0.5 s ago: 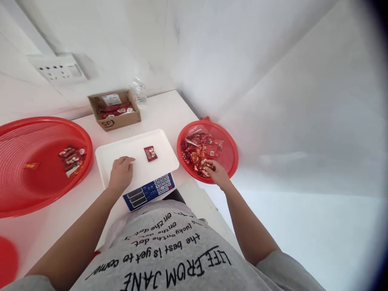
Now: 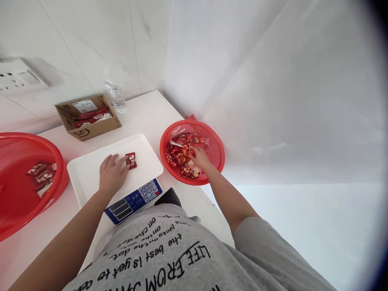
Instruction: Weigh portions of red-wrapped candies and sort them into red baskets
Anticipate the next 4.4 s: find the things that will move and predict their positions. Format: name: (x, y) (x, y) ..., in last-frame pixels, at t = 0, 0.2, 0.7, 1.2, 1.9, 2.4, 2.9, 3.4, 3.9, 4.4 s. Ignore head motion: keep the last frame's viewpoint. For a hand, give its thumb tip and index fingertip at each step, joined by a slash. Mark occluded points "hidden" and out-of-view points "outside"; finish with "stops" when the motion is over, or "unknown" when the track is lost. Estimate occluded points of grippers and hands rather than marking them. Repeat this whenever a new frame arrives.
bright red candy packet: hidden hidden hidden hidden (110, 171) (109, 175) (108, 177) (105, 174) (100, 178) (105, 178)
left hand: (128, 164)/(126, 157) (126, 164)/(126, 157) (128, 166)/(127, 158) (130, 173)/(128, 163) (121, 183)/(120, 173) (114, 191)/(113, 180) (114, 199)/(113, 186) (136, 180)/(136, 167) (125, 180)/(123, 168) (117, 188)/(115, 177)
right hand: (191, 155)/(191, 147) (186, 151)/(190, 140) (192, 153)/(194, 150) (188, 148)/(194, 139) (198, 153)/(197, 151) (183, 152)/(182, 151) (142, 177)/(140, 167) (177, 170)/(177, 166) (191, 151)/(188, 146) (188, 152)/(188, 150)

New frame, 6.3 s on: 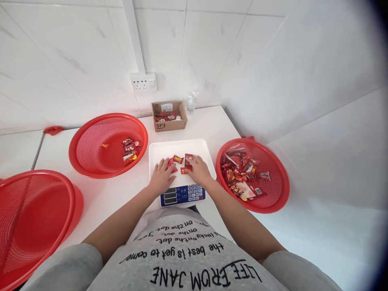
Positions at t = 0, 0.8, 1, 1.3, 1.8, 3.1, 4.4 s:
small red and yellow candy: (178, 159) (180, 157) (179, 159) hidden hidden (183, 166) (183, 166)
left hand: (174, 175)/(175, 164) (183, 170)/(182, 157) (182, 174)/(181, 158) (187, 175)/(189, 161) (188, 175)/(190, 163) (169, 177)/(168, 164) (187, 166)/(183, 150)
right hand: (186, 169)/(185, 157) (188, 172)/(187, 161) (187, 174)/(184, 163) (201, 171)/(199, 163) (231, 186)/(228, 184) (191, 165)/(188, 162) (231, 182)/(228, 177)

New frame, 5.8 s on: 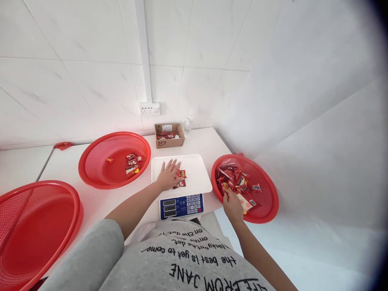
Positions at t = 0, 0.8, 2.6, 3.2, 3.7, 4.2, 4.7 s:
red mesh basket: (35, 234) (35, 234) hidden (96, 154) (103, 153) (116, 156) (121, 157)

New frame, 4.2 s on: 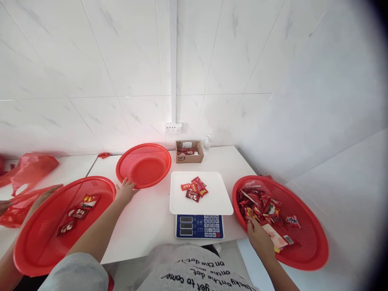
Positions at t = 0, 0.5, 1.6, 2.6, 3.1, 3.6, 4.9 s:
left hand: (138, 188)/(137, 185) (186, 195)/(182, 182) (169, 166)/(165, 166) (188, 180)/(186, 181) (157, 190)/(157, 187) (153, 195)/(153, 190) (227, 211)/(225, 208)
right hand: (251, 225)/(245, 218) (251, 222)/(246, 217) (251, 222)/(246, 218) (249, 226)/(244, 216) (250, 223)/(246, 218) (248, 221)/(242, 220) (256, 199)/(252, 192)

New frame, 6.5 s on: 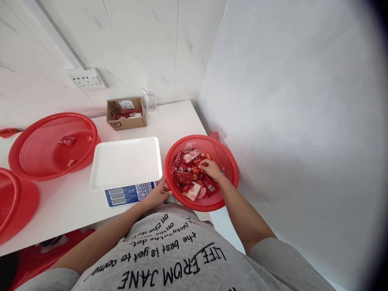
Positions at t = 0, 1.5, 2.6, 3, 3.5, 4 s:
left hand: (173, 193)/(172, 179) (122, 177)/(125, 177) (118, 177)/(121, 176) (116, 178)/(119, 177) (112, 181)/(115, 180) (111, 183)/(114, 182)
right hand: (199, 166)/(199, 165) (175, 173)/(174, 171) (181, 176)/(182, 167) (175, 180)/(174, 168) (174, 182)/(173, 177) (172, 167)/(173, 167)

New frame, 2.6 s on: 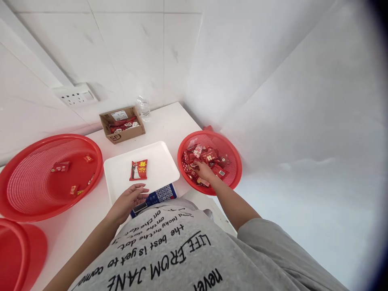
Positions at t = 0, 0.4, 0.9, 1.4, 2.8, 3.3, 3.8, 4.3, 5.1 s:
large red and yellow snack packet: (139, 169) (139, 169) (139, 169) (139, 169) (139, 169) (139, 169) (139, 169) (139, 169) (126, 183)
pale pink square packet: hidden hidden hidden hidden (201, 177) (206, 168) (208, 151) stops
red candy packet with pale label: hidden hidden hidden hidden hidden hidden hidden (202, 165) (148, 182)
left hand: (144, 187)/(144, 186) (144, 188)/(143, 187) (140, 191)/(140, 191) (139, 194)/(139, 193) (158, 186)/(158, 171) unknown
right hand: (194, 171)/(192, 163) (189, 177)/(185, 167) (190, 179)/(187, 174) (187, 164)/(187, 164) (199, 179)/(200, 168) (209, 171)/(206, 162) (201, 170)/(202, 164) (208, 170)/(203, 166) (204, 166)/(202, 168)

